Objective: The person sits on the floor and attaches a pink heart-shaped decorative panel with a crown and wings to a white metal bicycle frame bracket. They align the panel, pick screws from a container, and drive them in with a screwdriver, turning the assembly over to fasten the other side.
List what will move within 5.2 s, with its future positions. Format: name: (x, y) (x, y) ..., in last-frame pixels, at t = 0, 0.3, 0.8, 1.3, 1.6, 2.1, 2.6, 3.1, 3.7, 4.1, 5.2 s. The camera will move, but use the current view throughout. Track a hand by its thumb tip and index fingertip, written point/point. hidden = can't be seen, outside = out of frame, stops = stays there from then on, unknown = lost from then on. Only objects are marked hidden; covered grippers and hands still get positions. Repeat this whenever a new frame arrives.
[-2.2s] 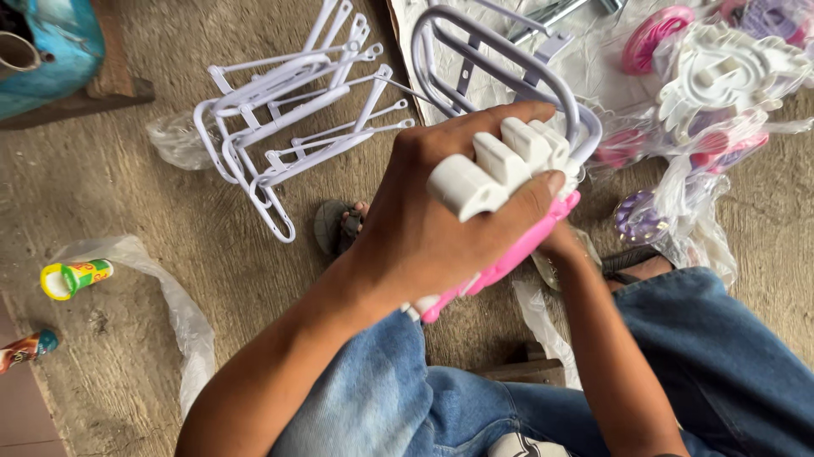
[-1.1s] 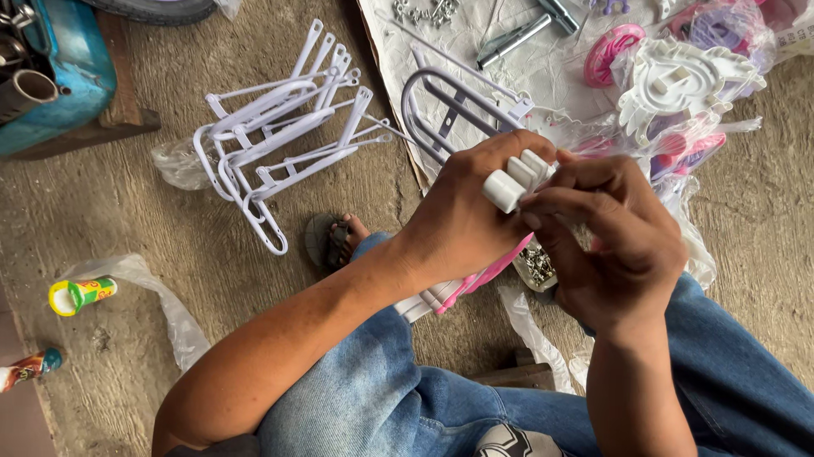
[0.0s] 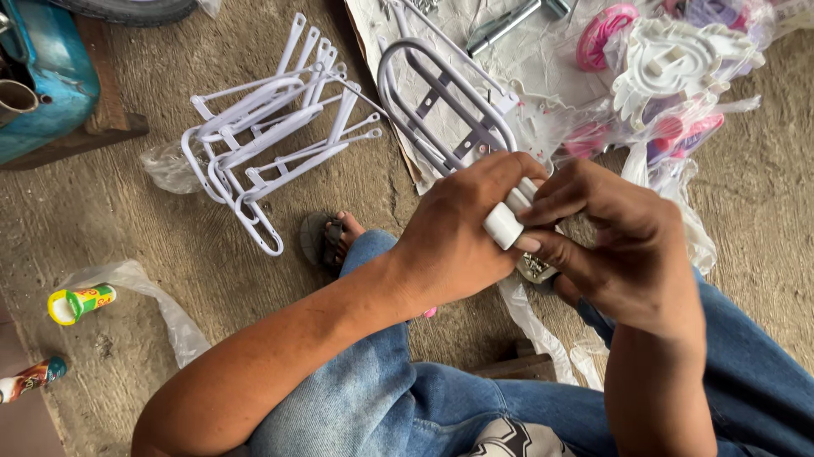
pink heart panel with crown and white wings: (506, 222) (486, 259) (458, 242) (473, 270) (499, 240) (476, 186) (490, 190) (458, 186) (459, 193) (458, 191) (455, 199)
white metal bicycle rack bracket: (448, 112) (459, 131) (415, 124) (445, 133) (473, 118) (441, 63) (452, 72) (429, 68) (429, 75) (429, 80) (424, 80)
long screwdriver with green handle: hidden hidden (490, 138) (526, 166) (680, 271) (641, 336) (636, 329) (562, 319) (541, 326) (546, 323) (550, 320)
left hand: (538, 235)/(538, 180) (537, 220)/(536, 173) (487, 184)/(484, 156) (491, 218)/(500, 193) (544, 229)/(544, 217) (507, 185)/(522, 164) (515, 191)/(528, 171) (482, 185)/(491, 163) (476, 195)/(490, 174) (478, 196)/(489, 177) (476, 200)/(487, 181)
right hand: (523, 248)/(531, 227) (537, 225)/(546, 203) (456, 193)/(458, 160) (543, 190)/(550, 135) (746, 343)/(752, 291) (721, 396)/(730, 362) (710, 407)/(726, 376) (626, 406)/(628, 369) (609, 405)/(584, 372) (617, 401)/(600, 370) (612, 385)/(606, 357)

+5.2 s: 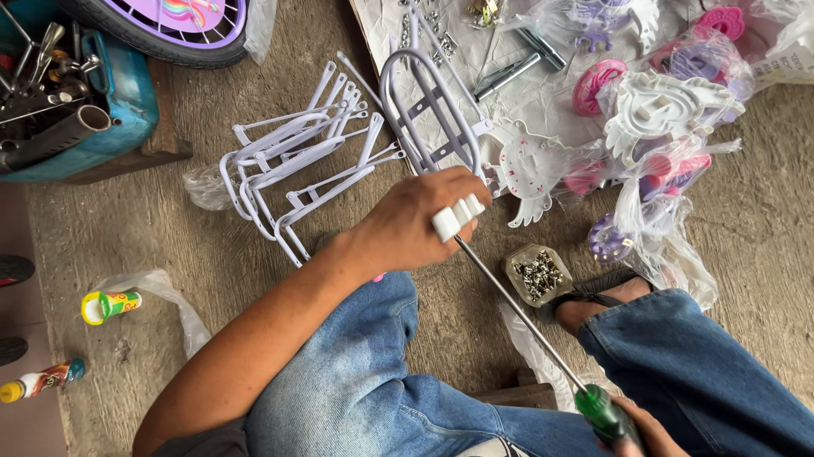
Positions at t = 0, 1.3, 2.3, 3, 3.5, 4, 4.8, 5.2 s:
white metal bicycle rack bracket: (430, 117) (425, 101) (426, 122) (427, 129) (430, 125) (435, 133) (430, 125) (412, 116)
long screwdriver with green handle: (547, 345) (521, 351) (525, 352) (530, 353) (530, 354) (544, 353) (551, 365) (548, 358)
right hand: (614, 423)/(609, 394) (598, 424)/(571, 407) (592, 441)/(591, 406) (618, 433)/(588, 402) (597, 441)/(602, 406) (601, 451)/(628, 411) (628, 441)/(607, 422) outside/(611, 423)

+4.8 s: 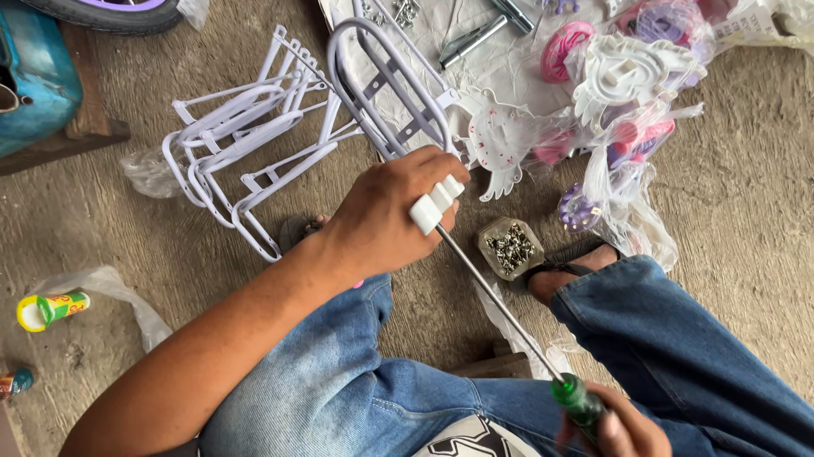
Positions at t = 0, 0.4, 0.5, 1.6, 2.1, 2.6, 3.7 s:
pink heart panel with crown and white wings: (434, 206) (425, 191) (432, 197) (431, 200) (441, 214) (417, 221) (382, 206)
white metal bicycle rack bracket: (389, 91) (368, 82) (376, 98) (369, 82) (376, 94) (399, 78) (414, 133)
long screwdriver with green handle: (524, 335) (521, 329) (523, 324) (540, 340) (561, 345) (616, 268) hidden
left hand: (452, 208)/(461, 182) (446, 188)/(453, 166) (450, 195)/(457, 175) (443, 195)/(452, 164) (453, 213)/(465, 177) (462, 170)/(464, 141) (349, 116)/(369, 100)
right hand: (597, 402)/(577, 385) (582, 437)/(582, 387) (581, 416)/(595, 374) (645, 404)/(593, 405) (666, 412)/(623, 401) (611, 339)/(627, 313) (432, 188)/(444, 139)

